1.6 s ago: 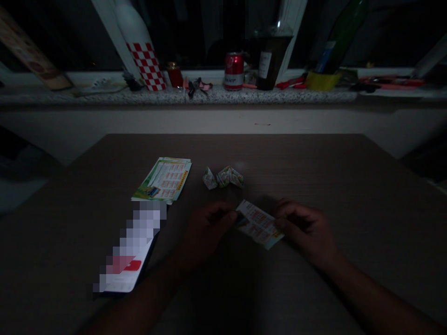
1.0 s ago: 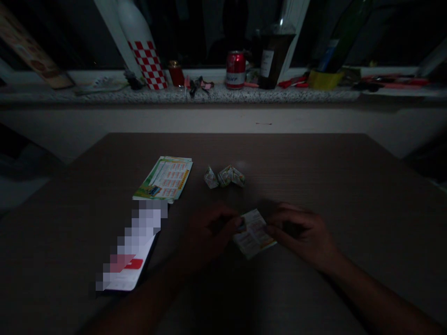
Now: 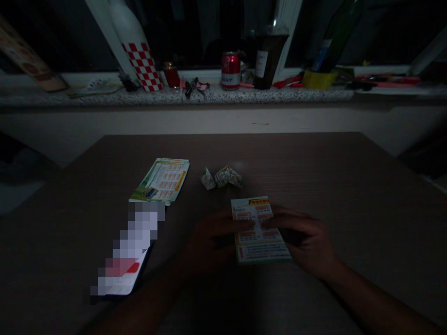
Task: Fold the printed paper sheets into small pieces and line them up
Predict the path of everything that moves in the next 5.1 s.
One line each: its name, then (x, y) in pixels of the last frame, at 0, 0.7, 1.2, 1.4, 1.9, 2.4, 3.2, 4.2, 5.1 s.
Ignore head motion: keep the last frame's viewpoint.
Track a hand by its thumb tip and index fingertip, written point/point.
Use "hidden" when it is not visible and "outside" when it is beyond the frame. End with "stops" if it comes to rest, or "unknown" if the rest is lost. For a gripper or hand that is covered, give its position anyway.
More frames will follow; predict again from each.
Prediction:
small printed paper sheet: (258, 231) (254, 218) (252, 226) (250, 236) (248, 245) (254, 235) (256, 237) (255, 237) (251, 233)
left hand: (247, 249)/(255, 227) (245, 237)/(258, 231) (236, 226)/(229, 231) (247, 239)/(244, 224) (250, 239)/(252, 239) (246, 234)/(249, 234) (247, 240)/(252, 233) (247, 240)/(251, 237) (243, 240)/(248, 239)
right hand: (268, 242)/(264, 228) (269, 232)/(261, 229) (265, 233)/(261, 240) (258, 245)/(258, 254) (258, 248)/(256, 251) (260, 238)/(257, 230) (262, 238)/(258, 234) (263, 243)/(256, 237) (270, 241)/(265, 240)

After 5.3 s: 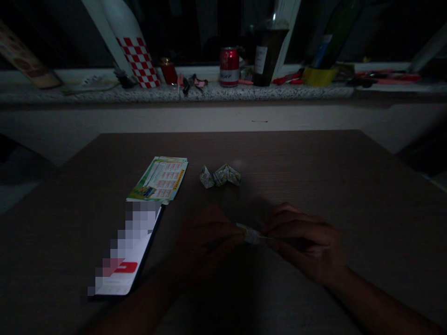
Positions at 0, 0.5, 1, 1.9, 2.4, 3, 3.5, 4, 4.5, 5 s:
small printed paper sheet: (251, 234) (251, 234) (253, 234) (255, 235) (255, 230) (253, 224) (256, 231) (257, 226) (253, 232) (256, 237)
left hand: (241, 239)/(247, 236) (243, 241)/(248, 238) (242, 241)/(247, 240) (245, 243)/(249, 242) (243, 243)/(248, 236) (256, 251)/(255, 256) (243, 241)/(243, 248) (254, 252)/(259, 234) (251, 244)/(257, 245) (255, 249)/(259, 248)
right hand: (271, 242)/(266, 241) (273, 239)/(268, 240) (275, 241)/(271, 242) (277, 245)/(280, 251) (275, 242)/(275, 249) (266, 252)/(268, 260) (270, 249)/(270, 259) (273, 243)/(273, 255) (263, 249)/(257, 241) (266, 251)/(260, 250)

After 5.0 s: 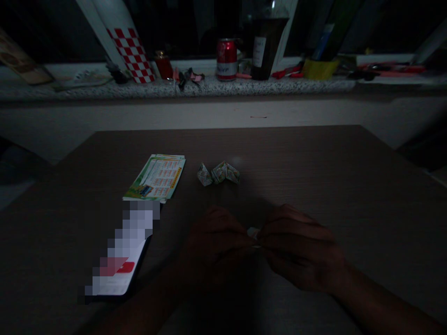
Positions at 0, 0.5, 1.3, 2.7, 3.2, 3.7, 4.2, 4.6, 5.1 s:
small printed paper sheet: (254, 236) (252, 235) (219, 213) (245, 243) (245, 230) (248, 234) (250, 234) (252, 233) (255, 233)
left hand: (253, 248)/(258, 248) (249, 240)/(254, 240) (209, 205)/(213, 206) (246, 240)/(248, 236) (237, 231)/(238, 230) (242, 242)/(246, 233) (245, 246)/(246, 246) (241, 240)/(242, 240) (213, 218)/(214, 217)
right hand: (265, 251)/(259, 249) (261, 242)/(256, 242) (264, 223)/(265, 230) (255, 243)/(248, 242) (263, 234)/(259, 234) (261, 241)/(255, 240) (258, 249)/(252, 253) (257, 252)/(254, 254) (275, 239)/(273, 244)

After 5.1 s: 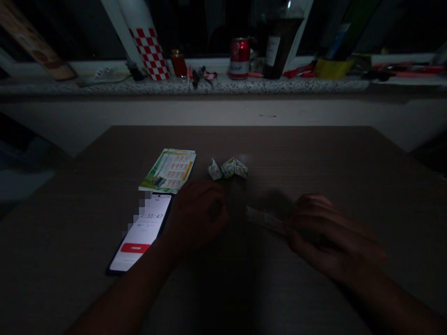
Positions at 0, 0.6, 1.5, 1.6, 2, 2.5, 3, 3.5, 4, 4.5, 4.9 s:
small printed paper sheet: (265, 221) (260, 203) (259, 221) (260, 225) (262, 228) (265, 218) (256, 216) (256, 214) (261, 215) (259, 216) (259, 220)
left hand: (225, 207)/(226, 206) (252, 220)/(259, 221) (249, 225)/(252, 226) (254, 231)/(257, 231) (257, 234)/(263, 237) (247, 227)/(252, 227) (242, 214)/(239, 208) (254, 236)/(250, 210) (248, 223)/(249, 196) (231, 226)/(258, 208) (237, 232)/(253, 231)
right hand: (284, 227)/(283, 230) (261, 238)/(255, 232) (271, 227)/(268, 225) (268, 231)/(266, 232) (265, 232)/(269, 234) (285, 216)/(288, 221) (268, 216)/(265, 208) (267, 216)/(261, 200) (266, 218)/(262, 193) (270, 214)/(260, 207) (269, 215)/(259, 210)

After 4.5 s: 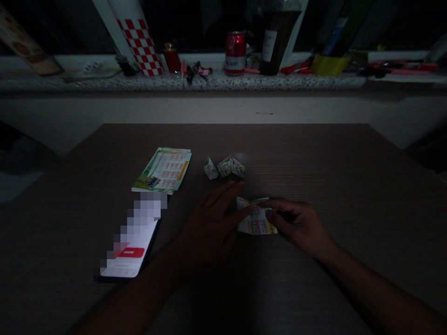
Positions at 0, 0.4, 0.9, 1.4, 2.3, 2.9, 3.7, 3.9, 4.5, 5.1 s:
small printed paper sheet: (256, 217) (256, 221) (254, 224) (249, 226) (248, 226) (254, 222) (251, 221) stops
left hand: (228, 227)/(255, 209) (233, 233)/(250, 232) (233, 237)/(249, 236) (233, 239)/(250, 237) (237, 241)/(246, 241) (245, 233)/(250, 234) (239, 222)/(237, 227) (241, 221)/(237, 225) (240, 220)/(237, 223) (238, 223)/(234, 226)
right hand: (268, 214)/(257, 207) (267, 215)/(257, 210) (264, 220)/(254, 213) (257, 229)/(251, 228) (262, 236)/(258, 236) (262, 236)/(257, 236) (263, 236)/(258, 237) (262, 236)/(258, 237) (260, 232)/(258, 238) (257, 233)/(256, 234)

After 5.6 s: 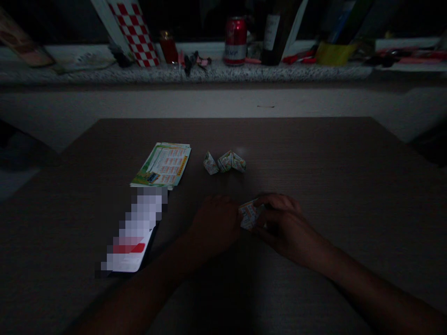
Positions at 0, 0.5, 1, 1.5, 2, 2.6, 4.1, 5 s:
left hand: (241, 215)/(235, 218) (241, 215)/(236, 218) (241, 215)/(237, 219) (239, 215)/(236, 219) (246, 220)/(236, 221) (245, 225)/(232, 221) (250, 223)/(249, 225) (247, 218)/(246, 223)
right hand: (259, 229)/(259, 231) (259, 228)/(248, 216) (250, 224)/(245, 217) (254, 228)/(244, 217) (254, 228)/(244, 217) (257, 230)/(244, 218) (264, 231)/(258, 230) (268, 229)/(265, 230)

